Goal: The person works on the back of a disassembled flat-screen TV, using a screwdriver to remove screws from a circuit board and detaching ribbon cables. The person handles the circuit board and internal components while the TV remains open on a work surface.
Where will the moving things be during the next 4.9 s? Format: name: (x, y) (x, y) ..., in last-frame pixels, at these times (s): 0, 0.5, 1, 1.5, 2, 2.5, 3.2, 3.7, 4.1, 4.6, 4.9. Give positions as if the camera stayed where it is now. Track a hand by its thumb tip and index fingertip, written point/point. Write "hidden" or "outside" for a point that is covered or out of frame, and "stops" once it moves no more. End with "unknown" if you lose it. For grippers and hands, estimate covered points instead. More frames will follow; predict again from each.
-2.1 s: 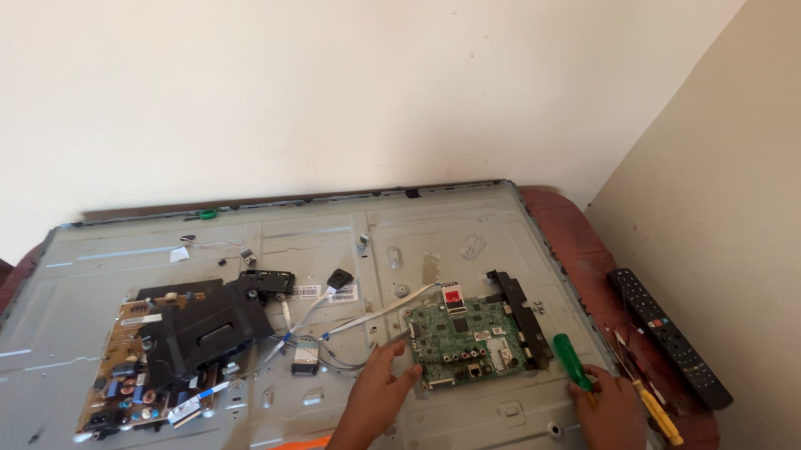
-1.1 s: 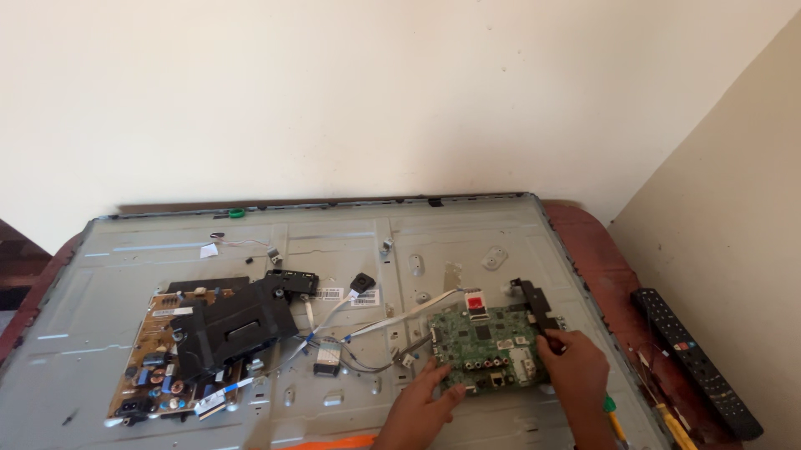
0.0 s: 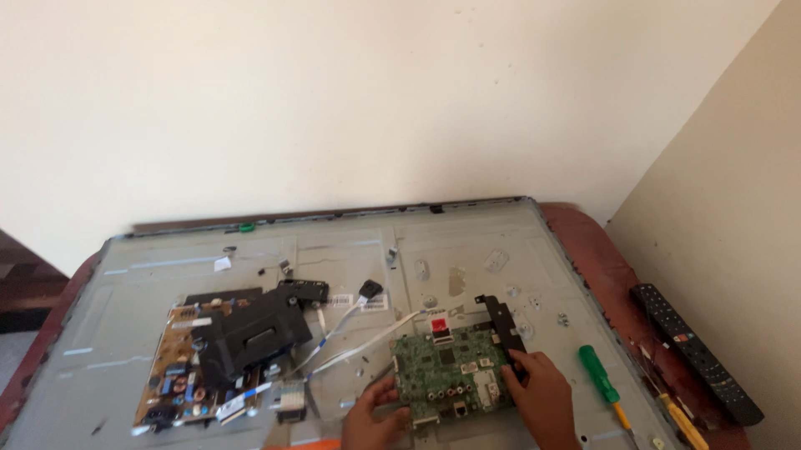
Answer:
small flat metal tool: (655, 374) (655, 374) (655, 374) (655, 374) (655, 374) (669, 368) (561, 365) (454, 362) (440, 365) (446, 362) (449, 358)
left hand: (404, 410)/(388, 384) (413, 421)/(402, 392) (419, 415)/(402, 382) (418, 414)/(397, 373) (418, 416)/(396, 375) (416, 418)/(393, 377) (416, 420)/(395, 376) (425, 421)/(400, 376) (425, 423)/(397, 374) (431, 411)/(401, 368) (431, 410)/(399, 366)
right hand: (504, 365)/(513, 355) (580, 372)/(580, 355) (591, 383)/(596, 359) (652, 379)/(654, 355) (691, 425)/(697, 411) (685, 378)/(693, 370) (716, 416)/(727, 412) (489, 394)/(466, 370) (477, 393)/(456, 368) stops

